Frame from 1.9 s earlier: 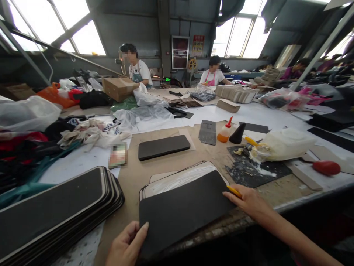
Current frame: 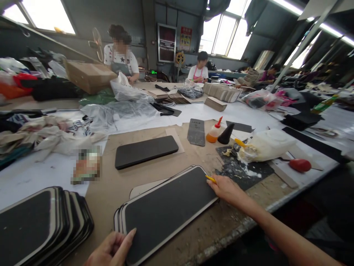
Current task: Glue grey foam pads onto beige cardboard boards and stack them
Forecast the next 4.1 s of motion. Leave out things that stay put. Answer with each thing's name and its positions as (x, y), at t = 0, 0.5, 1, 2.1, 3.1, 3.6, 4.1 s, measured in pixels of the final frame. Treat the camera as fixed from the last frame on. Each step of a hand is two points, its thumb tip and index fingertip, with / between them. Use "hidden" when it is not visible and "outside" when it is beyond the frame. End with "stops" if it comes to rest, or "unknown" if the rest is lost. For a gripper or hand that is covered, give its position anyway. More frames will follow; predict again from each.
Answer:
yellow-handled glue brush: (211, 180) (219, 181) (214, 186) (212, 188) (214, 191) (214, 184) hidden
grey foam pad: (168, 211) (170, 210) (160, 218) (157, 220) (162, 215) (167, 212) outside
beige cardboard board: (167, 211) (169, 216) (154, 229) (151, 227) (157, 219) (160, 218) outside
right hand: (209, 181)/(210, 184) (215, 180)/(218, 187) (205, 191)/(210, 195) (203, 193)/(208, 197) (205, 201)/(208, 195) (202, 194)/(210, 199) unknown

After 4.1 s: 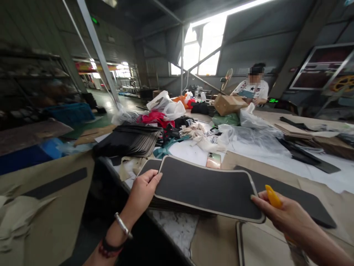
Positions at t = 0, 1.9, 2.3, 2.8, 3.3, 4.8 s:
yellow-handled glue brush: hidden (312, 244) (306, 264) outside outside hidden
grey foam pad: (206, 188) (194, 181) stops
beige cardboard board: (206, 189) (193, 182) stops

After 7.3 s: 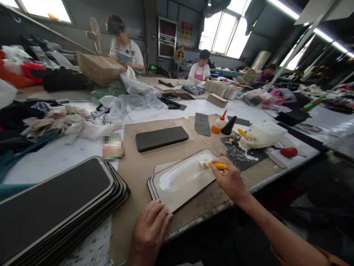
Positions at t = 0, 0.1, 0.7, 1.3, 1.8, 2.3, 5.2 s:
yellow-handled glue brush: (213, 166) (195, 180) (214, 190) (220, 172) (182, 175) (232, 162) (186, 131)
right hand: (212, 164)/(211, 165) (192, 179)/(189, 179) (214, 188)/(213, 189) (218, 169)/(216, 170) (183, 172)/(182, 173) (228, 160)/(227, 162) (181, 135)/(188, 136)

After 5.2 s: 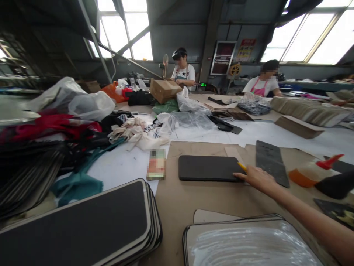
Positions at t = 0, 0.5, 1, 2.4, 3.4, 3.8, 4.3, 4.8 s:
yellow-handled glue brush: (243, 168) (239, 163) (296, 163) (317, 260) (318, 259) (319, 259) (334, 262) outside
grey foam pad: (210, 167) (211, 167) (224, 166) outside outside outside outside outside
beige cardboard board: (249, 246) (249, 246) (249, 246) (249, 246) outside outside outside outside
right hand: (234, 172)/(244, 176) (237, 168)/(241, 171) (287, 167)/(290, 170) (312, 264)/outside (311, 262)/outside (313, 264)/outside outside outside

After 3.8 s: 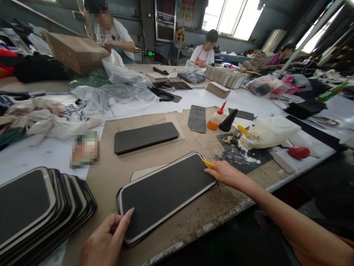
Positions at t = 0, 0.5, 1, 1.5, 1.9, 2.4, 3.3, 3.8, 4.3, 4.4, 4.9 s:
yellow-handled glue brush: (210, 165) (215, 163) (212, 169) (210, 167) (211, 166) (212, 166) (211, 168) (169, 173) (74, 184) (63, 187) (76, 191)
grey foam pad: (166, 194) (173, 188) (168, 190) (164, 194) (167, 190) (159, 197) (162, 194) (168, 186) outside outside outside
beige cardboard board: (166, 194) (172, 190) (167, 192) (162, 197) (165, 193) (158, 198) (161, 195) (164, 190) outside outside outside
left hand: (133, 212)/(125, 232) (127, 214)/(117, 235) (115, 239)/(122, 223) (110, 226)/(113, 234) (109, 225)/(112, 238) (107, 215)/(113, 218) (113, 214)/(112, 227) (81, 234)/(91, 245) unknown
right hand: (206, 169)/(208, 171) (211, 167)/(215, 171) (211, 173)/(214, 178) (203, 172)/(209, 178) (201, 172)/(209, 179) (202, 171)/(211, 179) (201, 177)/(208, 178) unknown

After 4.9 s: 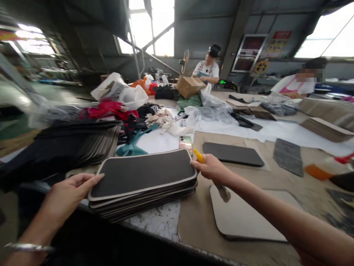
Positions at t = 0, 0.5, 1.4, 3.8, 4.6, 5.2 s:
yellow-handled glue brush: (210, 174) (259, 186) (276, 193) outside (256, 197) outside
right hand: (191, 163)/(197, 169) (253, 159)/(247, 176) (278, 185)/(274, 189) outside (262, 191)/(257, 194) outside

